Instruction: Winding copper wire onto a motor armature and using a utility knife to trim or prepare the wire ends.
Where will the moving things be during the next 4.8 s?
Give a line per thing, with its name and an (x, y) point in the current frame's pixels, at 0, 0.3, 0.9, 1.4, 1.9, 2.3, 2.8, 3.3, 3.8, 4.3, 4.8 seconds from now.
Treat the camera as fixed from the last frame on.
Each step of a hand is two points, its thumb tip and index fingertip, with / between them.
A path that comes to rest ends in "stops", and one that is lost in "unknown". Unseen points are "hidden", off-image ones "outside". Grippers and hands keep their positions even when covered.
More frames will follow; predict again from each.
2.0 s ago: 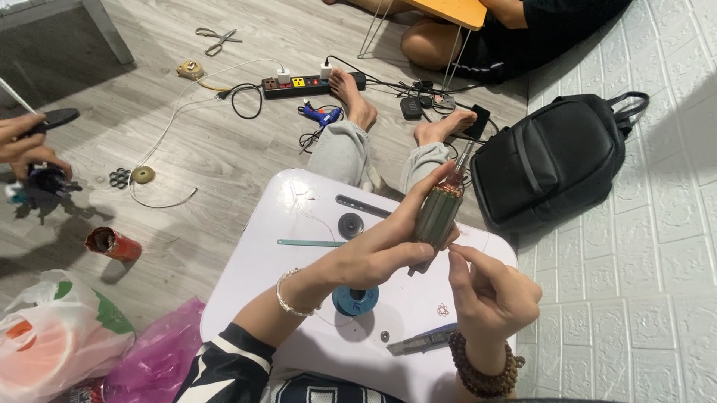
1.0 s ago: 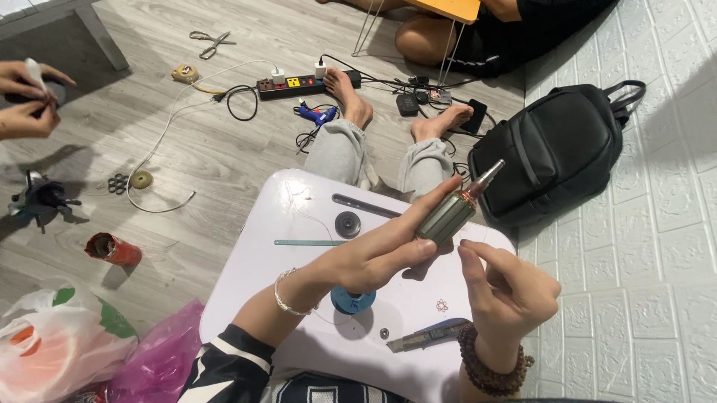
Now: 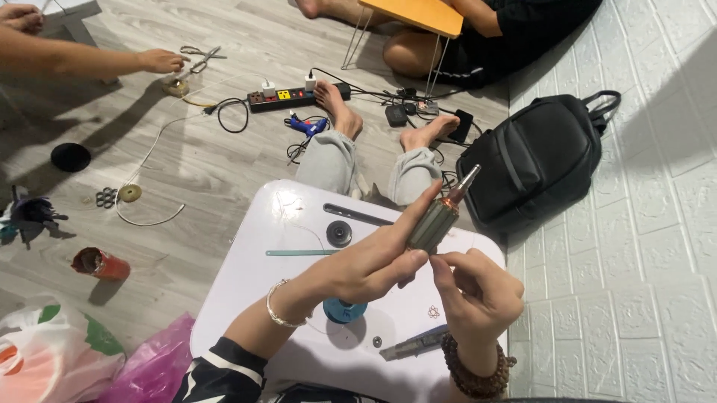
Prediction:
motor armature with copper windings: (434, 225) (437, 229) (437, 228) (436, 229) (436, 230) (437, 230) (437, 230) (434, 232) (437, 239) (438, 239) (441, 243)
left hand: (418, 252)/(438, 180) (419, 251)/(443, 185) (419, 251)/(444, 185) (416, 257)/(446, 190) (418, 257)/(445, 189) (420, 256)/(446, 188) (417, 260)/(451, 193) (404, 263)/(452, 196) (406, 270)/(457, 209) (406, 269)/(457, 211) (420, 268)/(462, 217)
right hand: (433, 258)/(440, 263) (433, 256)/(441, 258) (431, 261)/(440, 258) (431, 260)/(444, 258) (430, 265)/(443, 258) (429, 267)/(440, 261) (429, 264)/(442, 263) (423, 264)/(438, 261) (426, 270)/(438, 266) (425, 271)/(438, 268) (437, 268)/(449, 266)

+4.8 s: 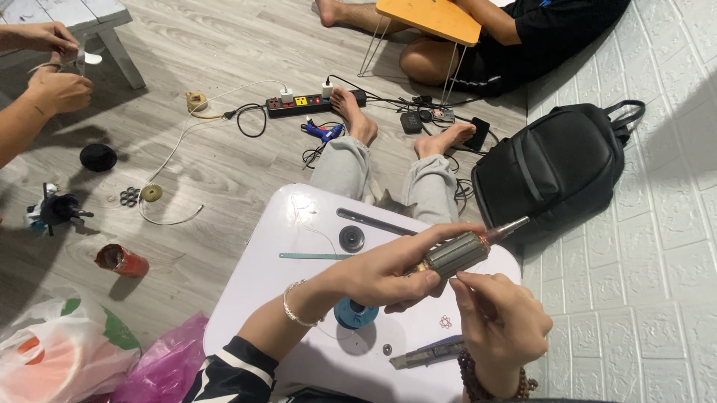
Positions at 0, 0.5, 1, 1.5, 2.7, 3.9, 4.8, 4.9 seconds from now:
thin copper wire: (454, 276) (449, 283) (459, 271) (458, 271) (488, 259) (479, 254) stops
left hand: (435, 279)/(478, 229) (432, 275)/(474, 223) (433, 272)/(476, 228) (430, 268)/(476, 229) (424, 269)/(477, 242) (420, 256)/(477, 230) (421, 279)/(468, 221) (419, 282)/(466, 219)
right hand: (452, 279)/(464, 278) (445, 284)/(455, 284) (456, 273)/(469, 273) (458, 272)/(471, 273) (490, 260)/(502, 265) (476, 265)/(482, 259) stops

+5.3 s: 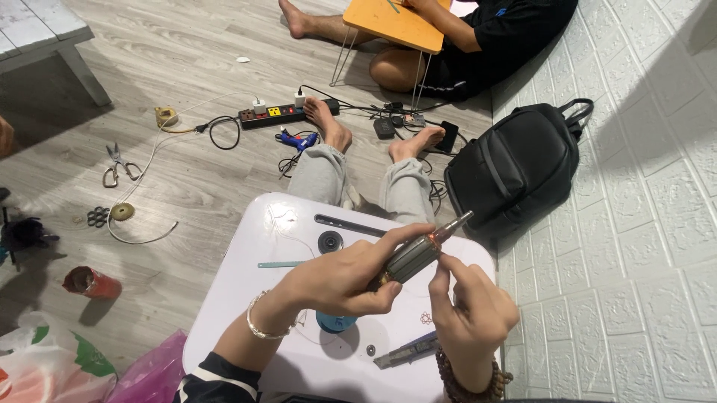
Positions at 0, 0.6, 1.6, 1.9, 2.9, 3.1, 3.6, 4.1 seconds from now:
motor armature with copper windings: (411, 259) (416, 236) (399, 225) (400, 222) (404, 222) (406, 223) (407, 227) (417, 236)
thin copper wire: (439, 256) (437, 246) (400, 261) (400, 256) (391, 253) (392, 254) (394, 258) (406, 267)
left hand: (392, 288)/(428, 223) (395, 266)/(433, 201) (383, 259)/(415, 188) (384, 258)/(409, 185) (381, 239)/(418, 206) (382, 242)/(419, 206) (386, 244)/(423, 212) (390, 249)/(429, 223)
right hand: (442, 267)/(442, 260) (432, 264)/(434, 242) (396, 280)/(396, 257) (399, 271)/(402, 251) (395, 255)/(391, 247) (394, 262)/(392, 253) (405, 262)/(394, 259) (405, 275)/(413, 270)

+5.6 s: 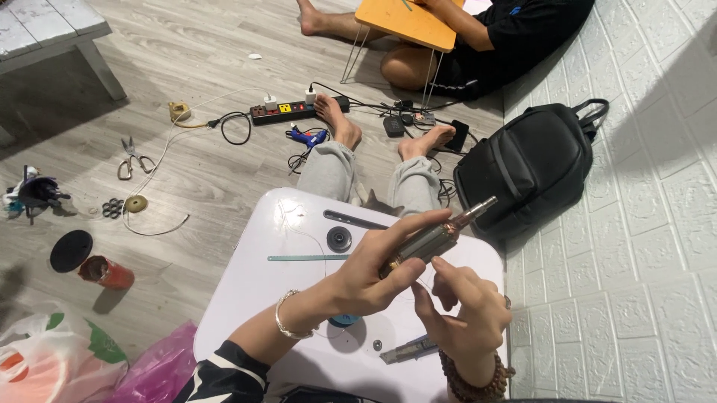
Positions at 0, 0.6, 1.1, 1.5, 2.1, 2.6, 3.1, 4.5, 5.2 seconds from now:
motor armature with copper windings: (426, 244) (428, 249) (437, 255) (440, 257) (443, 258) (441, 250) (431, 250) (435, 282) (436, 293)
thin copper wire: (434, 261) (447, 254) (459, 254) (462, 255) (461, 257) (465, 251) (466, 268) (509, 265) (515, 261)
left hand: (420, 267)/(447, 211) (420, 270)/(451, 220) (421, 277)/(461, 222) (422, 277)/(463, 223) (423, 280)/(462, 224) (420, 274)/(451, 211) (408, 271)/(442, 216) (404, 296)/(450, 255) (408, 302)/(460, 272)
right hand: (416, 282)/(438, 260) (437, 272)/(450, 251) (454, 261)/(464, 253) (454, 265)/(467, 255) (457, 270)/(465, 259) (442, 287)/(472, 252) (463, 276)/(472, 264) (510, 268)/(521, 265) (522, 264)/(527, 260)

